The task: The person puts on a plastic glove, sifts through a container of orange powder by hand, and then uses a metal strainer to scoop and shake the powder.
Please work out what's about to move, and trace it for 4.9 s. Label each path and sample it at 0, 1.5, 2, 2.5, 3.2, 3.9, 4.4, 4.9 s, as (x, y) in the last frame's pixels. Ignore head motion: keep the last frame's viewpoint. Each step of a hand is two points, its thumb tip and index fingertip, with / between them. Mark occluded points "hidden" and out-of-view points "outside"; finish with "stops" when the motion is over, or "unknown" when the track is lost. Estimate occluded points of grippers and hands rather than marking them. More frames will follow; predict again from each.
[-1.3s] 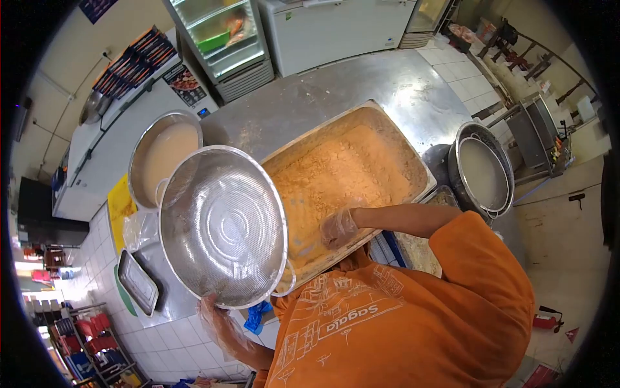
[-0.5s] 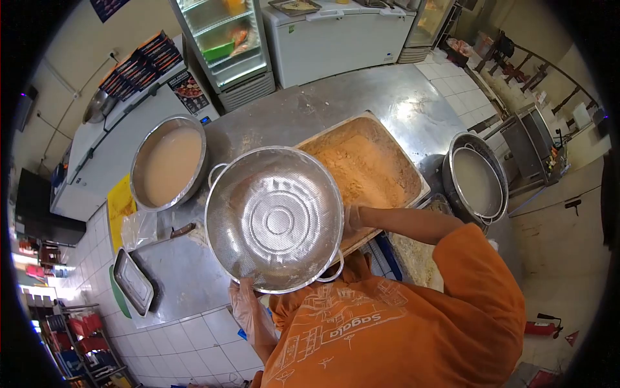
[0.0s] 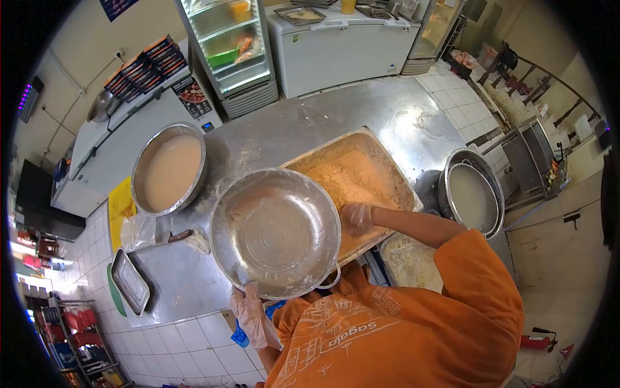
round metal strainer: (275, 234) (202, 254) (217, 248) (219, 251) (211, 278) (256, 246) (295, 232) (293, 225)
left hand: (249, 283)/(245, 273) (202, 318)/(201, 314) (210, 309)/(210, 307) (209, 315)/(213, 312) (223, 348)/(221, 347) (236, 302)/(234, 299) (257, 273)/(260, 274) (253, 260)/(254, 266)
right hand: (352, 231)/(351, 225) (323, 175)/(326, 174) (308, 228)/(306, 222) (335, 198)/(332, 191) (292, 271)/(282, 273) (358, 234)/(359, 229) (358, 185)/(359, 183) (349, 204)/(351, 167)

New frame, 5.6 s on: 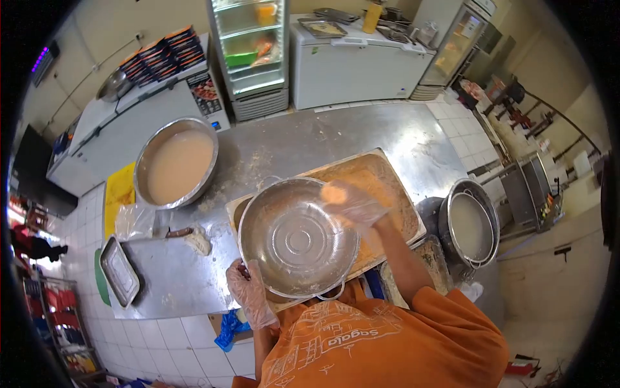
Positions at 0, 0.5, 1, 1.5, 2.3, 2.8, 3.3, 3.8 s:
right hand: (322, 208)/(326, 187) (354, 205)/(360, 181) (344, 199)/(350, 184) (352, 197)/(355, 182) (361, 241)/(367, 208) (365, 215)/(369, 202) (325, 208)/(326, 188) (341, 194)/(356, 173)

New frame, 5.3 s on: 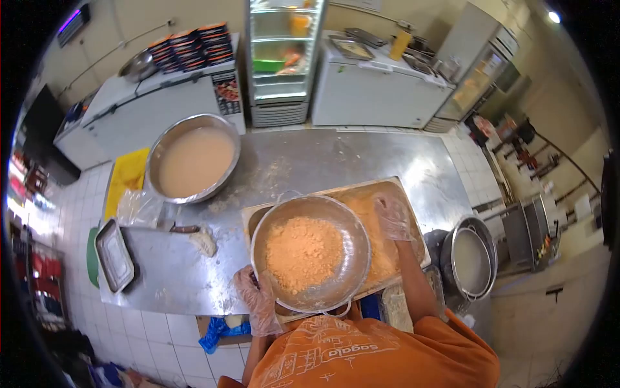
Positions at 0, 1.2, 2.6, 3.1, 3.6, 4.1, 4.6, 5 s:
right hand: (376, 204)/(376, 205) (349, 222)/(349, 220) (299, 239)/(296, 231) (284, 237)/(286, 231) (372, 211)/(380, 205) (362, 258)/(367, 237) (355, 241)/(356, 220) (366, 232)/(373, 213)

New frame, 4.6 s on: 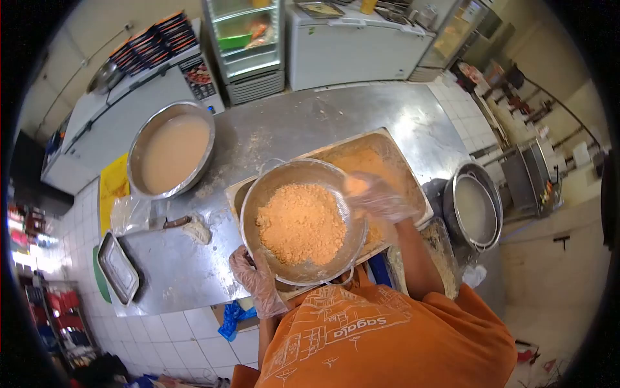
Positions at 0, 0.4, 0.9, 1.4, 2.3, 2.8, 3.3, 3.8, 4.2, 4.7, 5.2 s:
right hand: (347, 202)/(345, 179) (357, 190)/(363, 169) (367, 231)/(366, 216) (374, 205)/(376, 183) (374, 231)/(386, 215) (369, 222)/(375, 216) (343, 200)/(352, 184) (363, 202)/(370, 182) (352, 217)/(352, 208) (364, 189)/(369, 178) (354, 166)/(360, 155)

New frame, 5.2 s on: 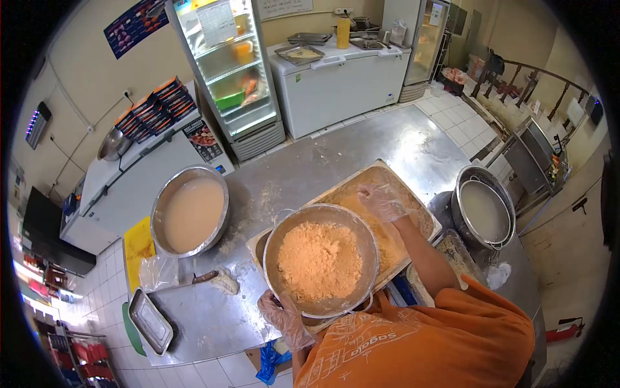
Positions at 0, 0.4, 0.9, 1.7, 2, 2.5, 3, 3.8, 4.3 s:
right hand: (355, 202)/(360, 191) (358, 212)/(368, 192) (348, 215)/(350, 201) (351, 227)/(351, 218) (332, 259)/(329, 251) (367, 237)/(355, 222) (363, 253)/(349, 250) (393, 262)/(385, 261) (389, 233)/(386, 230)

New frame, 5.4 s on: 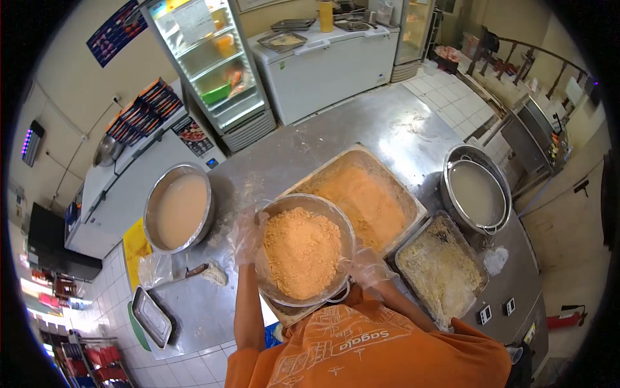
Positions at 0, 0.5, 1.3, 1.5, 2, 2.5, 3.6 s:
round metal strainer: (303, 250) (303, 242) (309, 239) (312, 231) (327, 227) (319, 236) (312, 238)
left hand: (264, 216)/(253, 206) (255, 215)/(246, 210) (247, 246)/(244, 250) (249, 248)/(254, 246) (257, 243)/(265, 244) (256, 253)/(262, 254) (246, 252)/(253, 249)
right hand: (342, 261)/(351, 248) (348, 228)/(349, 215) (364, 207)/(365, 210) (362, 181)/(362, 186) (366, 193)/(370, 191) (369, 191)/(367, 189) (360, 192)/(361, 192)

